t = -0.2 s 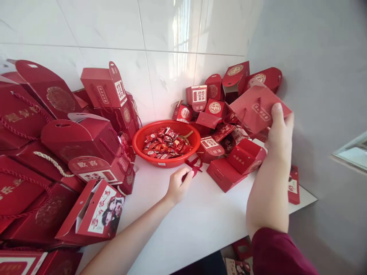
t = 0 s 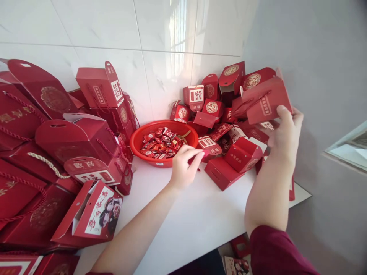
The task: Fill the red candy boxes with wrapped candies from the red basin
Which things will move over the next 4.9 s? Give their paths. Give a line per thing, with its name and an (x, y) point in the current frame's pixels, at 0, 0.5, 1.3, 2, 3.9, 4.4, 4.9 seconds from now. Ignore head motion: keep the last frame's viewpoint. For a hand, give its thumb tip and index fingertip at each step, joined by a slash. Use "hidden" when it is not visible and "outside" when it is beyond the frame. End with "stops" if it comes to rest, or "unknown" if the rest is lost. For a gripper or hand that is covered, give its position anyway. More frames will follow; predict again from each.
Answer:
red candy box with rope handles and white interior: (265, 102) (194, 139) (169, 185) (169, 181) (186, 197) (185, 192) (177, 183)
dark red ribbon: (200, 157) (205, 197) stops
left hand: (203, 159)/(205, 159) (168, 137)/(171, 132) (159, 164)/(169, 159) (152, 162)/(162, 158) (181, 179)/(180, 171) (174, 173)/(175, 175) unknown
right hand: (279, 109)/(285, 108) (208, 130)/(197, 136) (173, 189)/(159, 196) (185, 184)/(186, 192) (191, 174)/(191, 173) (183, 176)/(188, 175) (182, 195)/(184, 196)

